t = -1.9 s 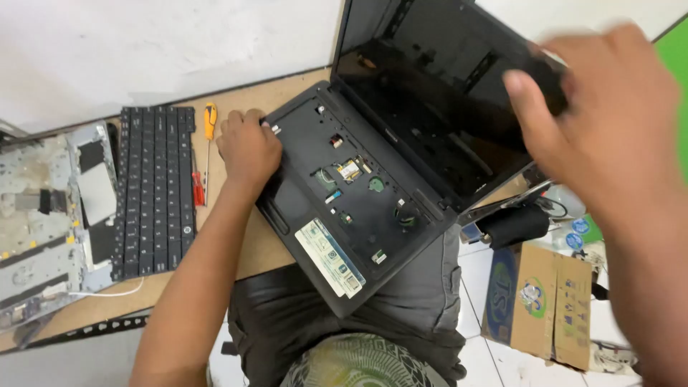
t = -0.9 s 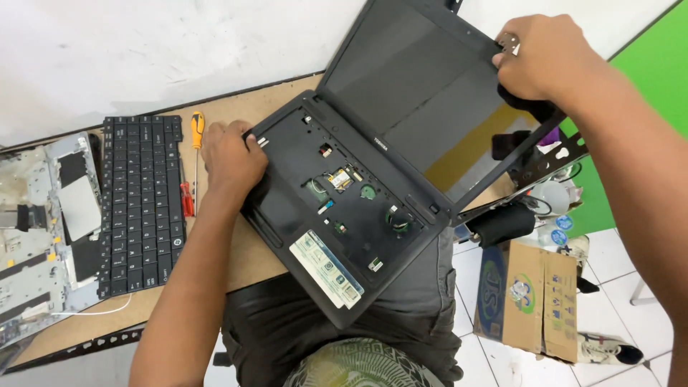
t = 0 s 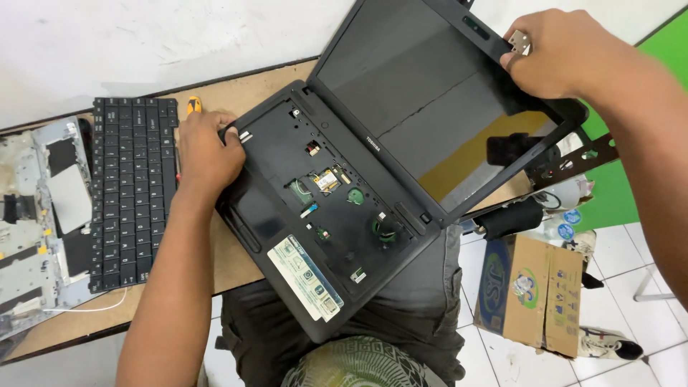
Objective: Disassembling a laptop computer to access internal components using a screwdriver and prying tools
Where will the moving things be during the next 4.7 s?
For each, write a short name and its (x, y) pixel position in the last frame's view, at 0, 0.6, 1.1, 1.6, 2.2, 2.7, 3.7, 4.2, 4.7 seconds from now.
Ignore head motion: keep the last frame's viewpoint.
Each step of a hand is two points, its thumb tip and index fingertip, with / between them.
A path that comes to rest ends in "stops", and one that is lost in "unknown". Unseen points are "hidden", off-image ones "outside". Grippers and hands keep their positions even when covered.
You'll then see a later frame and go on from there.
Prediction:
black Toshiba laptop: (361, 156) (359, 159) (366, 164) (361, 164) (353, 173) stops
small metal prying piece: (520, 43) (441, 235) (422, 262) (395, 297) (363, 323) (363, 323) (389, 297) (404, 283) (402, 284)
left hand: (237, 136)/(242, 124) (383, 251)/(383, 216) (396, 284)/(397, 255) (343, 344)/(365, 286) (335, 342)/(340, 313) (335, 339)/(333, 333) (354, 324)/(351, 300) (353, 321)/(350, 314) (358, 324)/(364, 324)
right hand: (536, 62)/(532, 61) (457, 232)/(457, 222) (429, 264)/(427, 254) (402, 292)/(401, 295) (368, 322)/(370, 322) (367, 320)/(369, 320) (392, 290)/(398, 294) (407, 276)/(414, 275) (408, 280)/(417, 284)

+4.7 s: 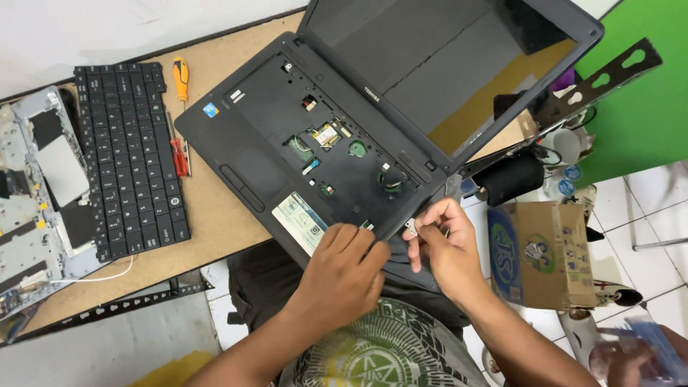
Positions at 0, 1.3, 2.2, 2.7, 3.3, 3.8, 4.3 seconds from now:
small metal prying piece: (412, 227) (418, 217) (440, 216) (439, 202) (444, 190) stops
left hand: (370, 264)/(377, 263) (368, 262)/(365, 279) (377, 262)/(371, 273) (377, 259)/(367, 271) stops
right hand: (417, 223)/(427, 225) (415, 225)/(412, 214) (445, 208)/(452, 205) (445, 196)/(460, 199) (451, 183)/(463, 183) (460, 187)/(473, 184) (455, 187)/(468, 185)

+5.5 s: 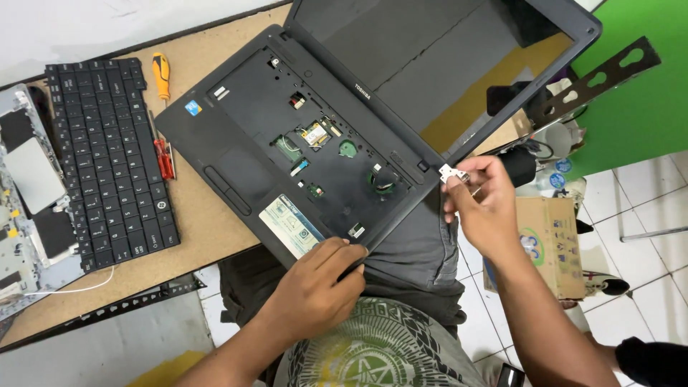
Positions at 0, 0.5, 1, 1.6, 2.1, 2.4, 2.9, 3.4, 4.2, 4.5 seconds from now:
black Toshiba laptop: (351, 104) (351, 105) (351, 104) (352, 105) (346, 106) (337, 109) (354, 105) (358, 109) (368, 106) (370, 108)
small metal prying piece: (450, 173) (445, 173) (442, 171) (429, 155) (430, 165) (438, 212) (425, 214) (440, 211) (473, 145) (467, 124)
left hand: (361, 269)/(349, 284) (361, 269)/(349, 283) (362, 268)/(348, 283) (363, 269)/(350, 282) (360, 270)/(350, 286) (349, 263)/(334, 277) (220, 117)/(177, 96) (215, 122)/(180, 119) (247, 198)/(235, 205) (249, 220)/(237, 218)
right hand: (451, 179)/(461, 171) (458, 167)/(456, 174) (461, 165)/(452, 176) (442, 143)/(426, 148) (449, 152)/(441, 156) (436, 190)/(441, 203) (425, 181)/(442, 203) (440, 177)/(450, 174) (483, 141)/(489, 127) (476, 122)/(488, 101)

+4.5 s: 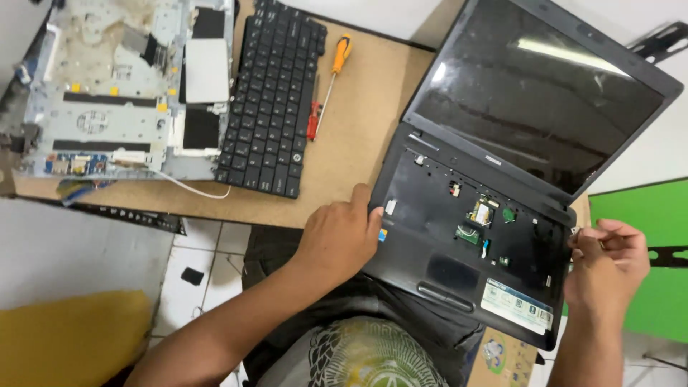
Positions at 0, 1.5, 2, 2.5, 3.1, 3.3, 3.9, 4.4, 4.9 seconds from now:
black Toshiba laptop: (488, 174) (445, 147) (452, 145) (452, 145) (462, 144) stops
small metal prying piece: (574, 232) (534, 159) (409, 214) (372, 185) (355, 127) (352, 129) (354, 132) stops
left hand: (378, 213)/(364, 206) (362, 303)/(358, 231) (364, 245)/(376, 227) (360, 188)/(362, 186) (346, 135)/(348, 135) (340, 140)/(344, 142) (349, 139)/(355, 148) stops
right hand: (582, 234)/(606, 225) (543, 161)/(557, 145) (415, 219)/(425, 207) (370, 194)/(385, 191) (426, 304)/(435, 251) (430, 297)/(436, 251) stops

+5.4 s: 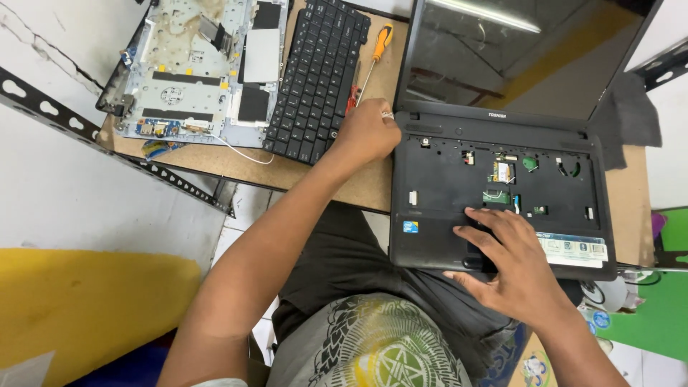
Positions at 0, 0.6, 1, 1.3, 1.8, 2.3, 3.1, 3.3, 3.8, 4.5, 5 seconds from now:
small metal prying piece: (387, 115) (385, 118) (387, 122) (387, 131) (386, 136) (384, 123) (383, 116) (387, 117) (385, 116) (389, 116) (393, 115)
left hand: (383, 123)/(386, 131) (384, 128)/(389, 131) (388, 127)/(390, 130) (388, 139)/(388, 140) (385, 141)/(388, 144) (389, 129)/(392, 139) (386, 123)/(388, 132) (387, 125)/(393, 130) (384, 121)/(385, 112) (383, 122)/(383, 127) (385, 120)/(386, 126)

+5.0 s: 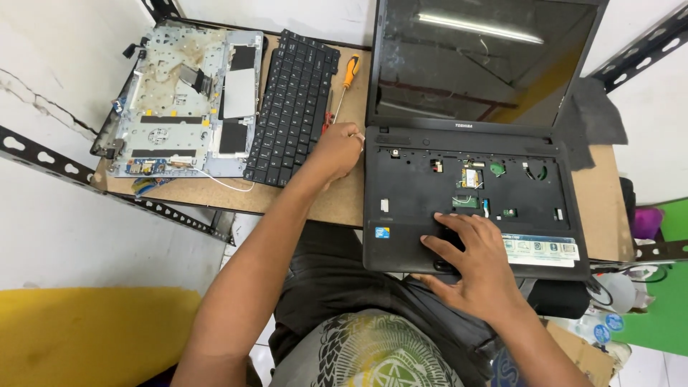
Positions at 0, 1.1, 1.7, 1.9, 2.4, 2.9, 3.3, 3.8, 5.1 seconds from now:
small metal prying piece: (360, 137) (359, 144) (357, 145) (358, 143) (363, 135) (361, 144) (360, 142) (359, 149) (364, 110)
left hand: (354, 141)/(354, 147) (345, 148)/(354, 146) (355, 146)/(351, 145) (354, 145)/(353, 148) (351, 140)/(361, 148) (349, 146)/(357, 151) (348, 148)/(357, 149) (359, 150)/(365, 154) (363, 111)/(373, 104)
right hand: (419, 274)/(424, 240) (416, 274)/(423, 239) (420, 276)/(425, 241) (420, 276)/(425, 242) (419, 271)/(424, 238) (417, 272)/(422, 238) (415, 272)/(421, 237) (417, 267)/(418, 236) (402, 253)/(409, 216)

